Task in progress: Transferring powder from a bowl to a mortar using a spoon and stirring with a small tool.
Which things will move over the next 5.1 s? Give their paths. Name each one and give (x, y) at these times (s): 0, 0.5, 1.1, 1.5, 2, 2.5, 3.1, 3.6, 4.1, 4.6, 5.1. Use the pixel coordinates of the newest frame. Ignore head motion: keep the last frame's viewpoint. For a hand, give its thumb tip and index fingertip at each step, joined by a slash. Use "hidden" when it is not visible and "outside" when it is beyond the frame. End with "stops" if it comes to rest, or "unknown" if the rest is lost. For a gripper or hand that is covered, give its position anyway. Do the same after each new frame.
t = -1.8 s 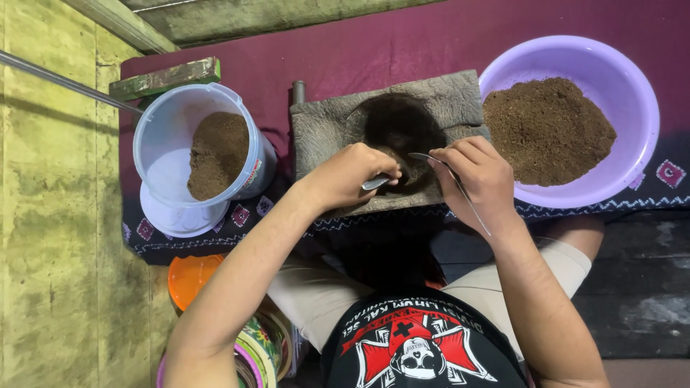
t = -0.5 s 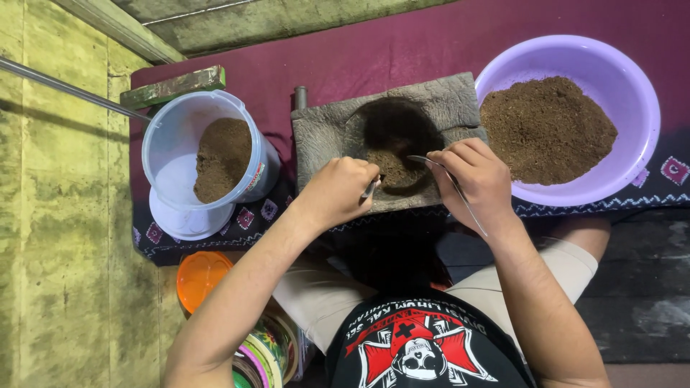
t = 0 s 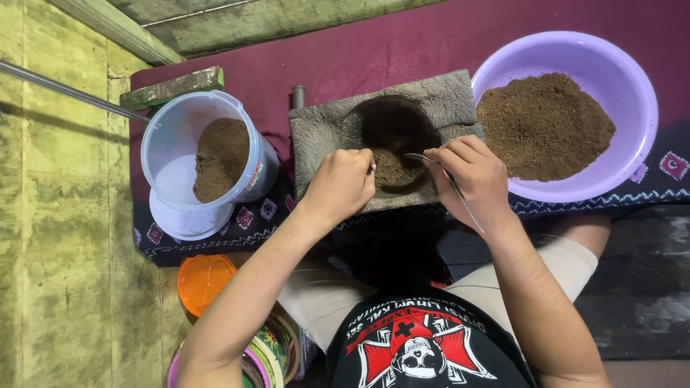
metal spoon: (371, 168) (355, 165) (360, 161) (359, 135) (362, 109) (361, 110) (362, 103) (357, 107) (356, 120) (357, 118) (357, 114)
metal spoon: (447, 177) (447, 178) (445, 177) (442, 171) (442, 167) (427, 157) (425, 155) (418, 153) (414, 154) (414, 155) (395, 156)
left hand: (367, 171)/(365, 174) (358, 165)/(360, 165) (361, 163)/(365, 161) (372, 125)/(366, 126) (371, 109)/(367, 102) (371, 109)/(367, 103) (371, 111)/(367, 102) (370, 116)/(362, 114) (367, 118)/(360, 117) (367, 115)/(363, 114) (366, 114)/(362, 112)
right hand: (432, 155)/(429, 158) (435, 158)/(431, 161) (432, 158)/(428, 155) (426, 155)/(436, 161) (419, 156)/(420, 153) (416, 154)/(419, 148) (445, 170)/(442, 162) (429, 157)/(440, 158) (425, 156)/(432, 158) (432, 164)/(438, 157) (429, 158)/(408, 152)

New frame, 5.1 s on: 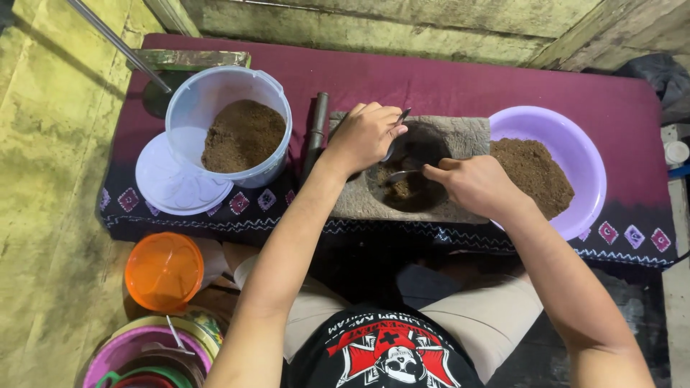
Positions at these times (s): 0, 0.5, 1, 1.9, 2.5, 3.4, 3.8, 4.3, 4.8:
metal spoon: (396, 127) (397, 123) (399, 121) (404, 121) (405, 115) stops
metal spoon: (418, 171) (426, 180) (424, 190) (419, 189) (588, 151) (420, 161) (423, 177) (430, 181) (429, 165)
right hand: (449, 179)/(431, 171) (448, 188)/(439, 180) (431, 193)/(439, 188) (434, 195)/(437, 183) (592, 158)/(601, 169) (434, 167)/(423, 163) (443, 175)/(419, 173) (467, 182)/(427, 166) (451, 174)/(441, 156)

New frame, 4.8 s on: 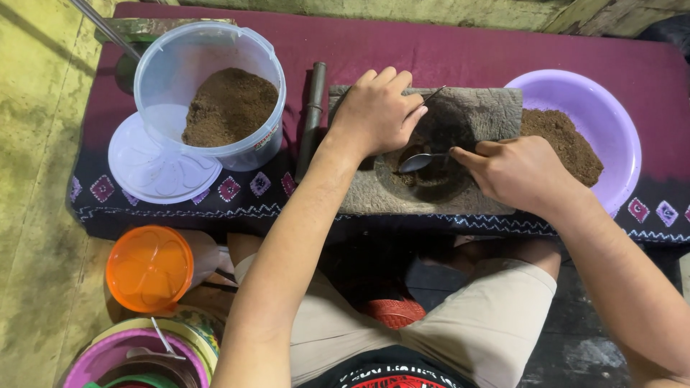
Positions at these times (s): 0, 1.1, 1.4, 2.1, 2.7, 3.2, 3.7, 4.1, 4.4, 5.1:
metal spoon: (442, 156) (437, 184) (512, 154) (597, 160) (438, 151) (449, 154) (443, 142) (458, 150) (432, 146) (428, 134)
left hand: (423, 109)/(407, 112) (420, 112)/(409, 109) (426, 109)/(414, 106) (427, 106)/(413, 103) (424, 110)/(411, 106) (425, 108)/(413, 106) (427, 104)/(416, 101) (430, 104)/(418, 102) (430, 104)/(419, 101) (428, 97)/(418, 90)
right hand: (468, 166)/(455, 147) (463, 191)/(461, 188) (550, 182)/(533, 160) (636, 178)/(619, 167) (454, 165)/(445, 153) (476, 167)/(458, 155) (469, 158)/(451, 145) (482, 159)/(461, 149) (452, 162)/(435, 148) (419, 138)/(424, 132)

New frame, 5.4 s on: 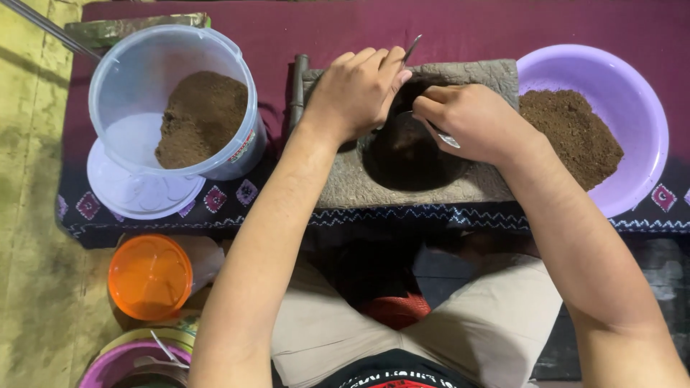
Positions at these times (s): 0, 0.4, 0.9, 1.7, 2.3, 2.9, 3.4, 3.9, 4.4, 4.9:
metal spoon: (429, 127) (435, 151) (435, 160) (437, 168) (434, 178) (433, 182) (430, 174) (433, 181) (431, 177) (440, 179)
right hand: (422, 119)/(435, 120) (436, 126)/(426, 126) (422, 130)/(422, 130) (427, 142)/(407, 129) (426, 148)/(416, 145) (428, 160)/(421, 159) (425, 141)/(408, 130) (422, 153)/(405, 143) (421, 143)/(396, 128) (414, 154)/(393, 148)

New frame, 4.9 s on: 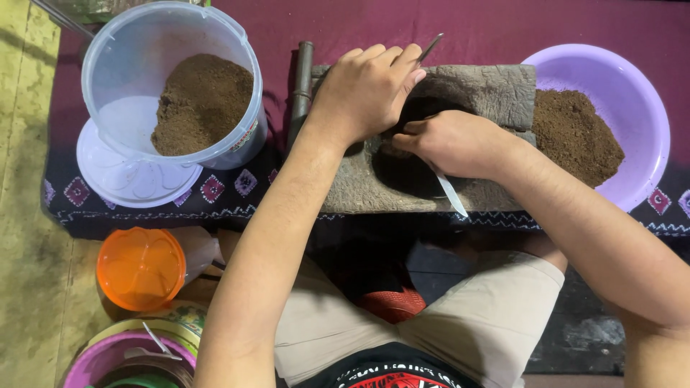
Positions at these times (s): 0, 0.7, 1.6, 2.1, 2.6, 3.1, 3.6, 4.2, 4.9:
metal spoon: (442, 179) (438, 173) (441, 180) (444, 178) (441, 176) (433, 185) (433, 185) (414, 139) (454, 139)
right hand: (417, 152)/(395, 145) (425, 140)/(408, 129) (420, 146)/(401, 132) (422, 166)/(391, 155) (428, 170)/(395, 163) (428, 162)/(409, 155) (428, 162)/(413, 158) (406, 143)/(411, 137) (471, 144)/(467, 131)

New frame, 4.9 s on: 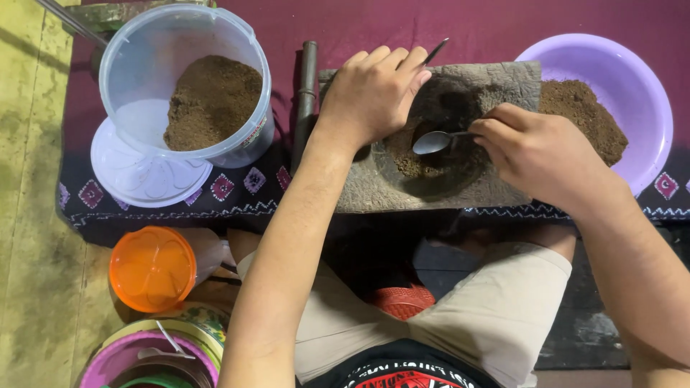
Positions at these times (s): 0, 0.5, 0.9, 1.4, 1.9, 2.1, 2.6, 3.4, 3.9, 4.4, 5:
metal spoon: (461, 135) (461, 144) (454, 150) (444, 158) (447, 168) (451, 168) (631, 130) (481, 148) (447, 154) (450, 150) (436, 175)
left hand: (427, 75)/(421, 57) (428, 74)/(419, 63) (425, 74)/(418, 62) (425, 72)/(417, 62) (428, 79)/(417, 66) (427, 78)/(417, 65) (434, 78)/(423, 70) (433, 80)/(416, 73) (427, 82)/(416, 68) (423, 82)/(418, 63) (426, 81)/(420, 63)
right hand: (479, 139)/(474, 127) (494, 152)/(481, 152) (488, 161)/(472, 154) (480, 167)/(460, 150) (465, 169)/(457, 155) (466, 172)/(460, 156) (634, 148)/(633, 124) (511, 167)/(492, 147) (484, 164)/(461, 153) (486, 163)/(464, 152) (458, 177)/(458, 170)

